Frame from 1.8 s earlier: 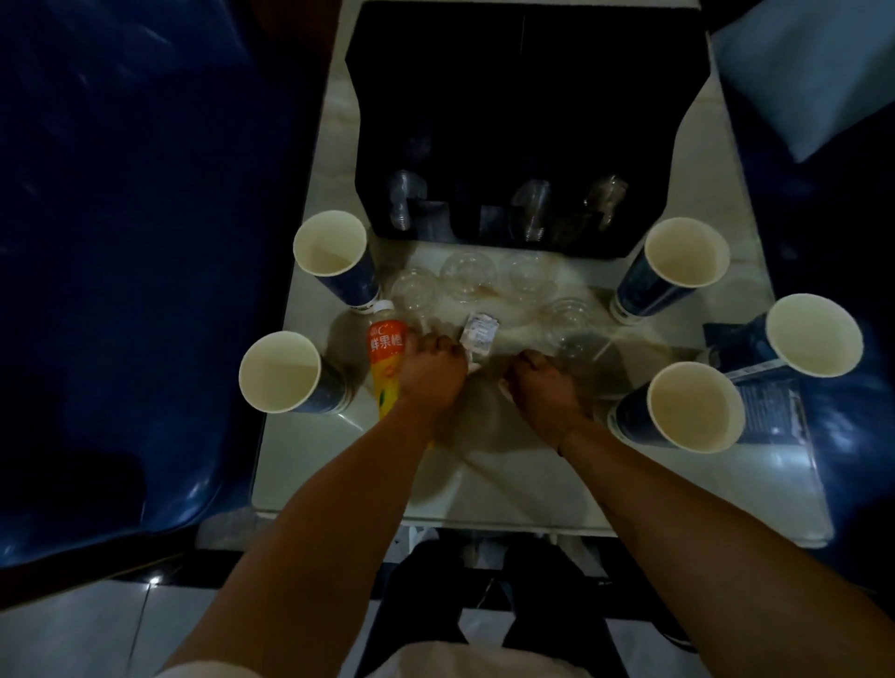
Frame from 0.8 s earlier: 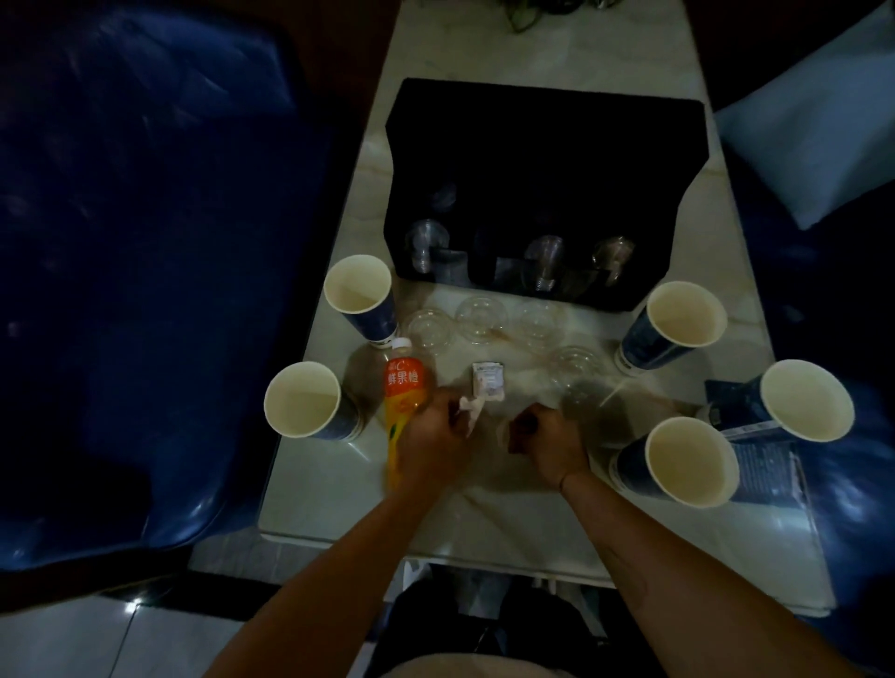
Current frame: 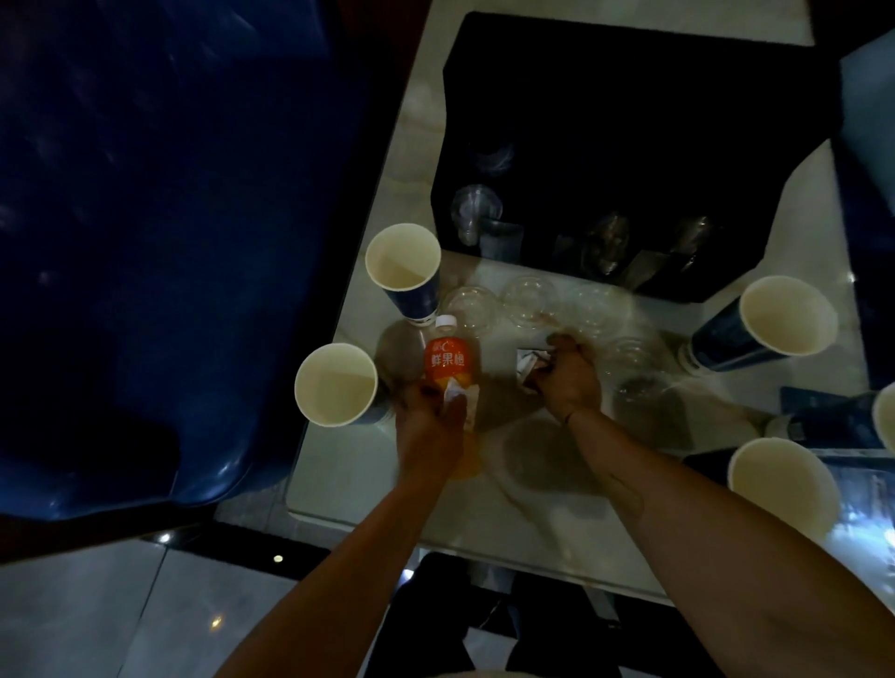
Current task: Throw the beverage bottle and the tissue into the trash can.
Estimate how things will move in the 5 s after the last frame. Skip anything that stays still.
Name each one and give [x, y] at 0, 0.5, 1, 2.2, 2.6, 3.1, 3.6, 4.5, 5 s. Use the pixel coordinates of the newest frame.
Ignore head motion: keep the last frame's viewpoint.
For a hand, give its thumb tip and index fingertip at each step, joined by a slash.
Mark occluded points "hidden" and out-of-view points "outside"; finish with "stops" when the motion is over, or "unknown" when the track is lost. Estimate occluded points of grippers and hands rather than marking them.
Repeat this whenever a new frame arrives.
orange juice bottle: [450, 391] [454, 405] [453, 451] outside outside [660, 677] [658, 636] [674, 617] [674, 617]
white tissue: [461, 401] [473, 416] [463, 461] outside outside outside [699, 662] hidden hidden
crumpled white tissue: [531, 366] [542, 390] [576, 464] outside outside outside outside hidden hidden
left hand: [455, 389]/[431, 387] [467, 400]/[435, 392] [462, 450]/[444, 420] outside outside outside/[702, 677] [710, 665]/[687, 631] [705, 642]/[691, 613] outside/[743, 671]
right hand: [531, 367]/[545, 344] [536, 390]/[551, 388] [564, 468]/[591, 458] outside outside outside outside [708, 674]/[708, 672] outside

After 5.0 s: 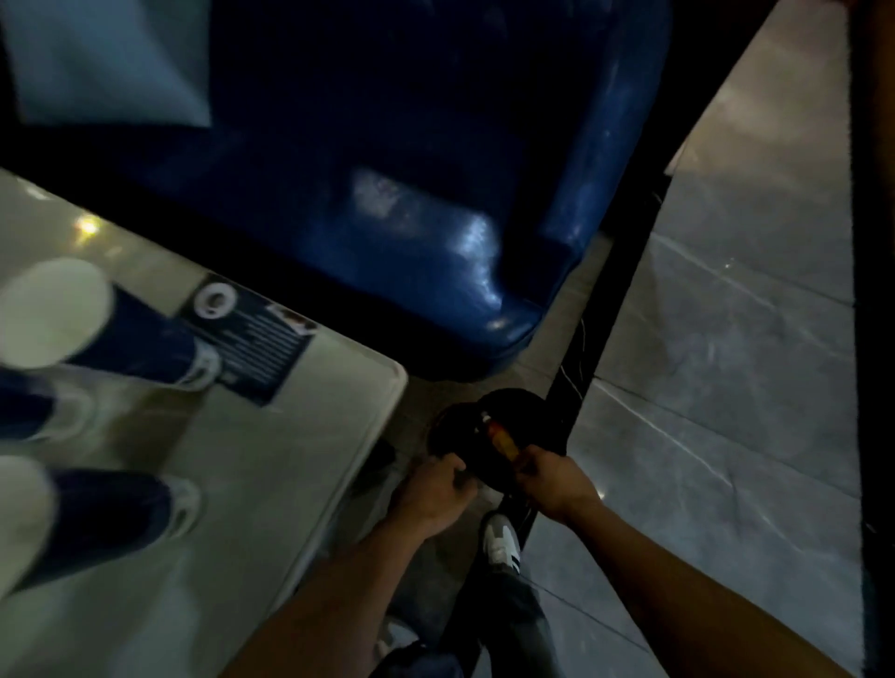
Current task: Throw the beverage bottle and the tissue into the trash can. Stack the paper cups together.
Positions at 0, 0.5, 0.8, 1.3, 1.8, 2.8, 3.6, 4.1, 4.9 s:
blue paper cup: outside outside outside outside outside outside [61, 550] [170, 516] [148, 538]
blue paper cup: [84, 520] [84, 520] [84, 520] [84, 520] [36, 483] [78, 555] [65, 578] [90, 569] [10, 622]
left hand: [474, 481]/[463, 471] [361, 578]/[358, 537] outside outside outside outside outside outside outside
right hand: [517, 471]/[518, 452] [447, 555]/[433, 513] [335, 647]/[317, 594] outside outside outside outside outside outside

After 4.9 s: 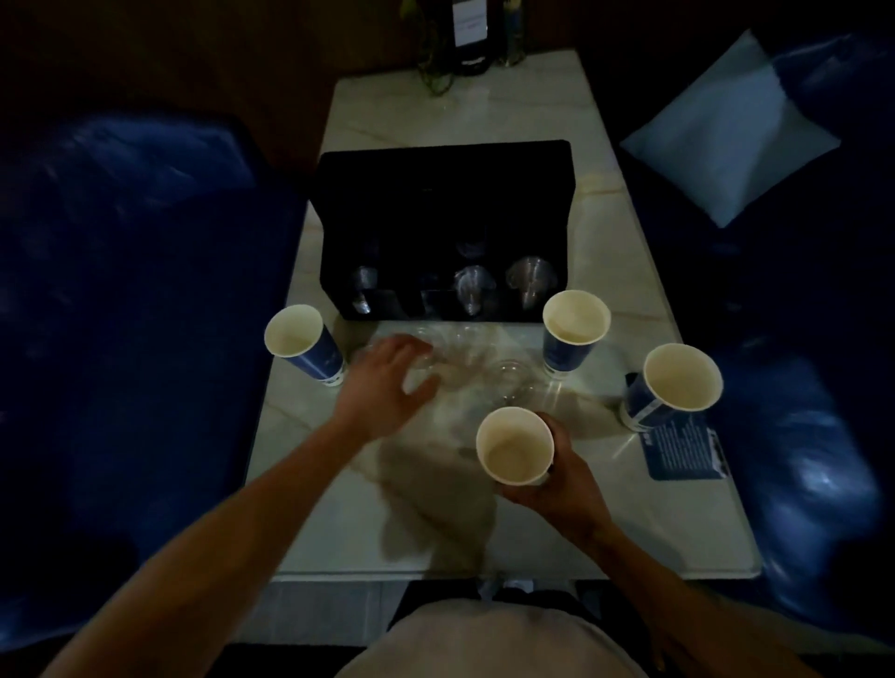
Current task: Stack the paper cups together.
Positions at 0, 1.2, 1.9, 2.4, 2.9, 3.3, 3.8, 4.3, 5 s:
blue paper cup: [515, 446] [493, 433] hidden hidden hidden hidden hidden hidden hidden
blue paper cup: [517, 456] [494, 442] [507, 448] [506, 447] [506, 446] [494, 441] stops
blue paper cup: [305, 344] [410, 348] [502, 427] [503, 434] [504, 437] [495, 437] stops
blue paper cup: [572, 331] [572, 331] [572, 331] [572, 331] [572, 331] [572, 331] [583, 332] [580, 331] [496, 350]
blue paper cup: [671, 386] [671, 386] [671, 386] [671, 386] [671, 386] [671, 386] [662, 378] [657, 386] [612, 414]
left hand: [426, 374]/[418, 344] [421, 375]/[428, 299] [522, 474]/[528, 396] [524, 482]/[523, 404] [522, 481]/[528, 403] [552, 372]/[563, 343] [581, 367]/[621, 320] [583, 356]/[616, 313] [490, 364]/[495, 279]
right hand: [492, 491]/[523, 413] [471, 476]/[500, 398] [471, 468]/[508, 397] [478, 475]/[515, 397] [501, 483]/[529, 413] [618, 432]/[619, 406] [632, 395]/[664, 330] [627, 398]/[661, 341] [584, 439]/[600, 378]

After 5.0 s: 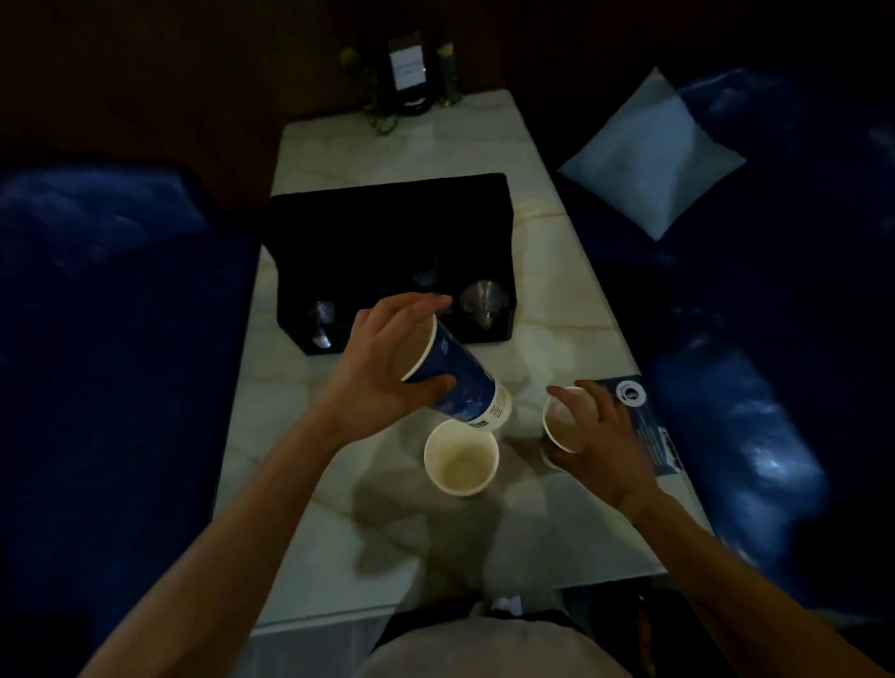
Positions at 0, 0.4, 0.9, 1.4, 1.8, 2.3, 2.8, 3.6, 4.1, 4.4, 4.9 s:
blue paper cup: [461, 459] [461, 459] [475, 464] [475, 463] [464, 458] [461, 465] [445, 464] [450, 466] [459, 455] [462, 450] [409, 448]
blue paper cup: [452, 373] [435, 419] [471, 448] [473, 454] [462, 452] [456, 459] hidden hidden hidden hidden hidden
blue paper cup: [569, 424] [564, 425] [564, 427] [563, 428] [552, 402] [474, 420] [456, 442] [456, 453] [484, 422] [518, 419] [468, 424]
left hand: [444, 388]/[441, 308] [441, 437]/[442, 353] [496, 478]/[489, 408] [501, 482]/[486, 419] [494, 491]/[444, 400] [487, 497]/[444, 420] [481, 497]/[442, 423] [476, 499]/[439, 424] [463, 501]/[445, 450] [430, 494]/[411, 456] [363, 486]/[344, 442]
right hand: [545, 450]/[554, 390] [544, 457]/[546, 395] [548, 458]/[549, 397] [546, 454]/[548, 395] [525, 423]/[536, 356] [460, 449]/[448, 363] [437, 479]/[424, 412] [432, 490]/[427, 424] [458, 441]/[469, 384] [491, 413]/[498, 378] [439, 413]/[444, 386]

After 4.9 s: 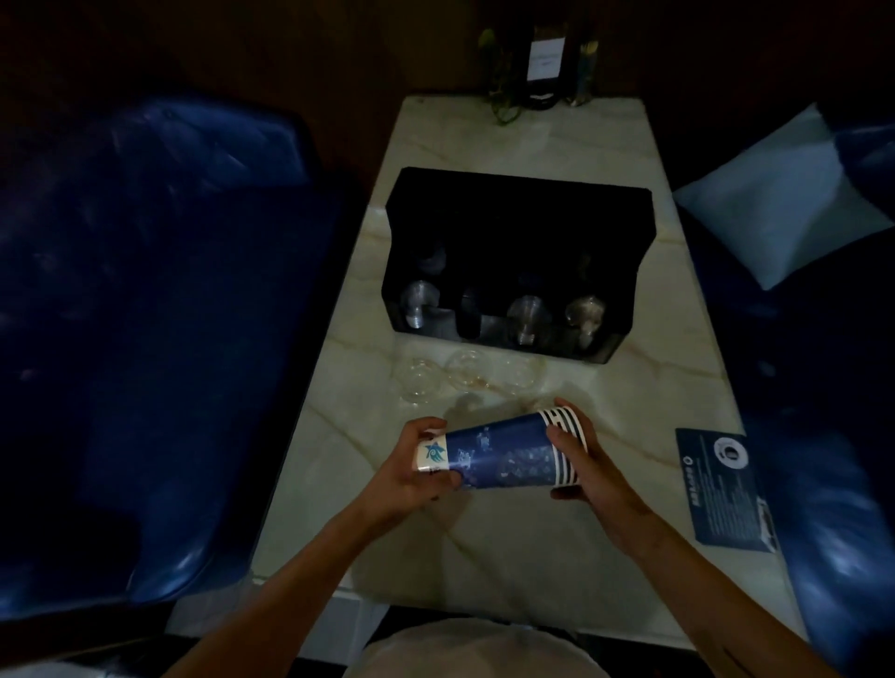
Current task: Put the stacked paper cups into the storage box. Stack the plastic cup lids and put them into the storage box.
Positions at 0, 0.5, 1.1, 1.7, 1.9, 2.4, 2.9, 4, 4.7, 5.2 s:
blue paper cup: [498, 452] [427, 379] [394, 287] [388, 118] [398, 115] [418, 163] [426, 191] [430, 219] stops
left hand: [459, 481]/[443, 431] [378, 366]/[359, 330] [371, 255]/[366, 202] [380, 101]/[367, 33] [396, 106]/[387, 37] [422, 162]/[427, 102] [427, 195]/[437, 148] [428, 222]/[439, 189] [413, 241]/[403, 199] [406, 388]/[402, 383]
right hand: [548, 427]/[554, 399] [470, 375]/[473, 362] [437, 306]/[440, 292] [447, 307]/[460, 303] [445, 310]/[461, 303] [444, 309]/[460, 296] [446, 307]/[449, 270] [446, 303]/[449, 269] [452, 300]/[456, 274] [500, 406]/[498, 403]

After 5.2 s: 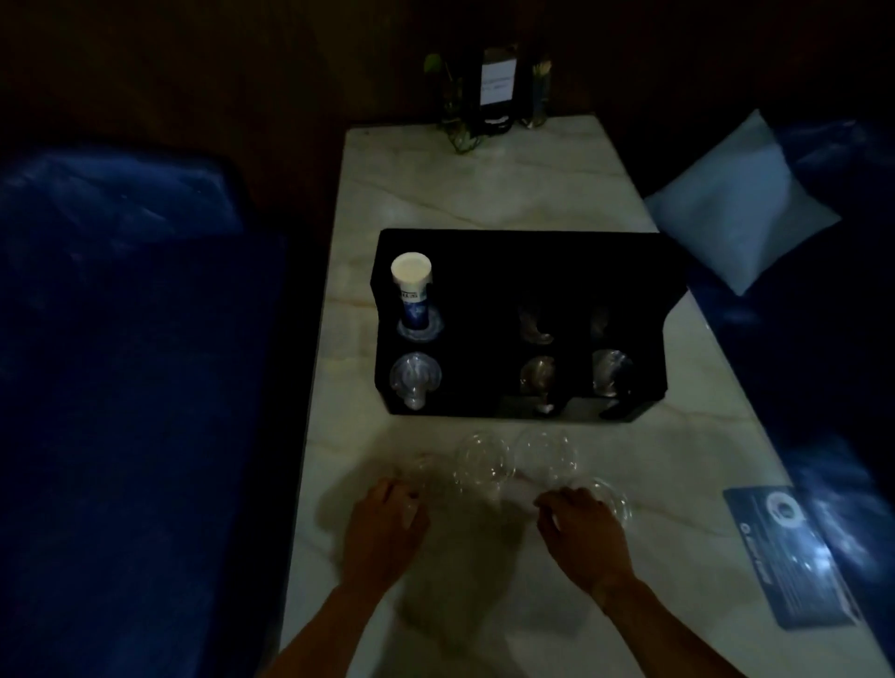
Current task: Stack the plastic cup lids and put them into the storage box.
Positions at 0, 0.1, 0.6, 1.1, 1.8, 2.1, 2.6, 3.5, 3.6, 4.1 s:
clear plastic cup lid: [427, 479] [427, 479] [435, 482] [437, 487] [465, 475] [486, 464] [489, 463] [472, 489] [460, 501] [468, 522]
clear plastic cup lid: [482, 460] [482, 460] [482, 460] [482, 460] [482, 460] [489, 457] [491, 459] [474, 486] [462, 498] [471, 519]
clear plastic cup lid: [544, 457] [544, 457] [544, 457] [544, 457] [544, 457] [541, 452] [538, 451] [538, 493] [533, 510] [520, 526]
clear plastic cup lid: [603, 503] [603, 503] [592, 500] [597, 510] [560, 467] [551, 454] [543, 450] [542, 493] [537, 510] [527, 527]
left hand: [424, 506]/[416, 496] [428, 521]/[416, 507] [442, 532]/[433, 473] [447, 514]/[433, 464] [475, 508]/[468, 446] [497, 491]/[490, 438] [502, 492]/[495, 439] [480, 527]/[464, 473] [475, 538]/[456, 483] [485, 560]/[458, 498]
right hand: [542, 512]/[536, 504] [552, 521]/[548, 515] [567, 537]/[588, 468] [573, 534]/[587, 483] [543, 496]/[561, 441] [537, 479]/[552, 428] [532, 479]/[544, 429] [522, 523]/[535, 472] [513, 538]/[525, 485] [522, 571]/[553, 504]

